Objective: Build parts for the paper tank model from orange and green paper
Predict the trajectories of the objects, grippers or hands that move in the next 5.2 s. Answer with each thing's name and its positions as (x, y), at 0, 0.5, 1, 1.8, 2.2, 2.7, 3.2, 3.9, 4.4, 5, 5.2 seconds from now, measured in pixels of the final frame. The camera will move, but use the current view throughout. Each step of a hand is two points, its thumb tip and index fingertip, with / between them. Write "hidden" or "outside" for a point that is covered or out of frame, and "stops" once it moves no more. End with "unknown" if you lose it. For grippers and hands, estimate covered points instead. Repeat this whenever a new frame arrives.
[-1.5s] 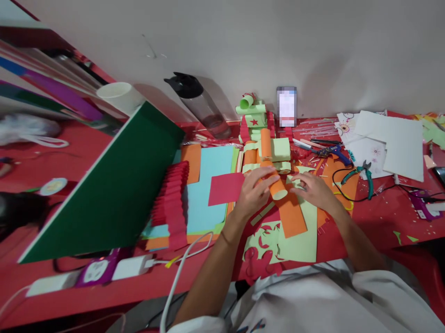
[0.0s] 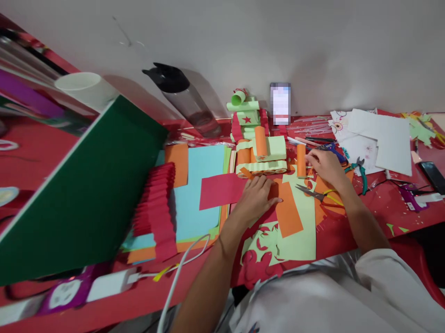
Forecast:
orange paper cylinder with green end: (301, 161) (301, 161) (301, 161) (301, 161) (301, 161) (301, 161) (304, 161) (312, 170) (307, 174) (295, 176) (295, 176)
light green pen: (238, 208) (238, 208) (256, 192) (281, 189) (279, 188) (271, 187) (262, 186) stops
left hand: (281, 198)/(275, 186) (256, 178)/(257, 179) (257, 192)/(252, 194) (276, 194)/(276, 194) (273, 191)/(275, 188) (281, 187)/(284, 178) (288, 189)/(287, 172) (286, 192)/(291, 182) (288, 185)/(290, 177) (287, 172)/(285, 172) (285, 171)/(284, 173)
right hand: (306, 156)/(305, 162) (307, 169)/(311, 177) (300, 171)/(312, 178) (295, 182)/(293, 179) (301, 180)/(299, 176) (310, 169)/(292, 165) (304, 171)/(291, 168) (309, 177)/(304, 162) (303, 182)/(300, 167) (294, 181)/(290, 166) (294, 181)/(290, 166)

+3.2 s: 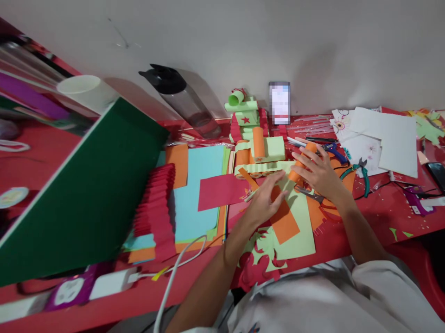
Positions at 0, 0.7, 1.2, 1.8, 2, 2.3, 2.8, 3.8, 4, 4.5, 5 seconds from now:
orange paper cylinder with green end: (302, 163) (311, 171) (306, 176) (294, 178) (294, 177) (294, 177) (297, 173) (301, 169) (296, 162) (294, 155) (289, 155)
left hand: (286, 191)/(285, 174) (285, 194)/(290, 183) (286, 187)/(288, 179) (285, 174)/(283, 173) (283, 173)/(282, 174) (280, 173)/(280, 174) (275, 180)/(276, 185) (259, 178)/(255, 184) (249, 177)/(254, 176) (257, 181)/(261, 183) (256, 180)/(258, 182)
right hand: (303, 172)/(290, 170) (308, 179)/(303, 163) (301, 184)/(299, 168) (293, 183)/(289, 167) (293, 183)/(288, 168) (293, 182)/(290, 167) (297, 178)/(293, 164) (308, 165)/(296, 168) (300, 159)/(291, 164) (302, 158)/(289, 162) (308, 156)/(292, 158)

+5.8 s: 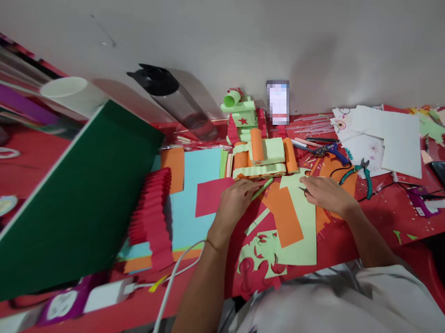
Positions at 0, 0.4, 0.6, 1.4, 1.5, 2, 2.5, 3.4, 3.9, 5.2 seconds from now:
light green pen: (261, 190) (261, 190) (261, 190) (261, 190) (261, 190) (261, 190) (261, 190) (266, 188) (282, 192) (293, 185)
left hand: (254, 185)/(261, 185) (263, 187)/(262, 191) (286, 204)/(282, 205) (277, 198)/(275, 201) (257, 186)/(252, 195) (227, 188)/(231, 187) (232, 186)/(227, 191) (253, 195)/(253, 195) (269, 199)/(273, 196) (271, 215)/(285, 204)
right hand: (307, 192)/(303, 187) (307, 193)/(302, 187) (308, 193)/(304, 188) (313, 181)/(312, 178) (301, 188)/(300, 187) (287, 204)/(281, 202) (293, 201)/(287, 197) (294, 200)/(285, 193) (294, 206)/(281, 184) (286, 189)/(284, 189)

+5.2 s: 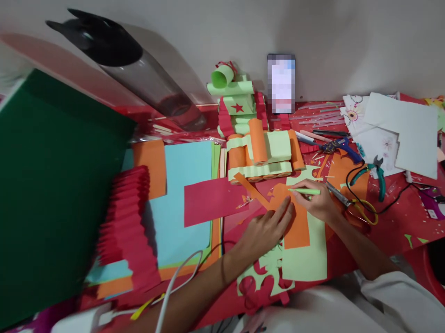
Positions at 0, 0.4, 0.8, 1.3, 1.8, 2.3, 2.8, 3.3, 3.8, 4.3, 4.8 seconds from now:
light green pen: (305, 191) (305, 192) (307, 192) (308, 193) (308, 194) (309, 194) (308, 194) (307, 198) (312, 194) (305, 195) (312, 197)
right hand: (294, 192)/(291, 191) (296, 192)/(294, 191) (298, 192)/(296, 192) (297, 194)/(299, 194) (298, 194)/(299, 194) (299, 194)/(300, 194) (298, 196)/(300, 195) (296, 200)/(297, 200) (302, 193)/(304, 194) (295, 195)/(296, 196) (300, 197)/(304, 199)

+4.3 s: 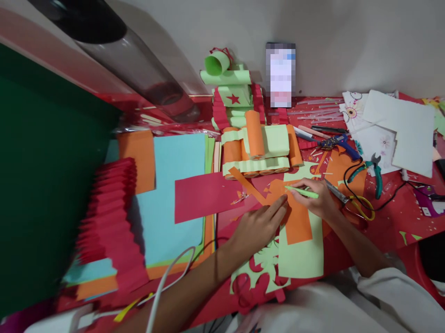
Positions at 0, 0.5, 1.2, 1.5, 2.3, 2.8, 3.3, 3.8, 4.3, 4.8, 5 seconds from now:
light green pen: (303, 191) (310, 194) (310, 193) (313, 190) (307, 191) (297, 195) (290, 199) (255, 189) (238, 201) stops
left hand: (269, 216)/(284, 207) (270, 216)/(283, 208) (269, 216)/(284, 207) (270, 216)/(283, 209) (272, 197)/(274, 182) (275, 202)/(282, 191) (274, 201)/(279, 196) (247, 197)/(247, 187) (287, 190)/(288, 182) unknown
right hand: (292, 191)/(293, 193) (298, 194)/(301, 196) (298, 194)/(302, 195) (297, 191)/(301, 191) (302, 189)/(302, 189) (292, 199)/(290, 194) (285, 206)/(284, 198) (321, 188)/(317, 182) (346, 207)/(339, 191) (347, 202)/(340, 193) (349, 205)/(343, 196)

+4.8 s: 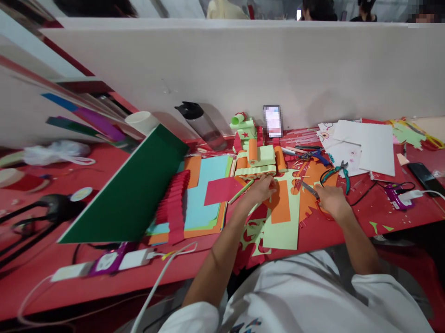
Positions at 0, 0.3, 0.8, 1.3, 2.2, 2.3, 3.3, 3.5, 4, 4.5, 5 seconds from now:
orange rectangular paper sheet: (280, 202) (280, 202) (281, 199) (276, 153) (256, 138) (258, 140) (265, 144) (265, 143) (264, 144) (260, 145) (256, 143)
scissors with red and yellow handles: (318, 195) (316, 191) (302, 157) (291, 164) (281, 167) stops
right hand: (322, 198)/(318, 193) (319, 198)/(317, 192) (300, 165)/(295, 154) (282, 169)/(283, 159) unknown

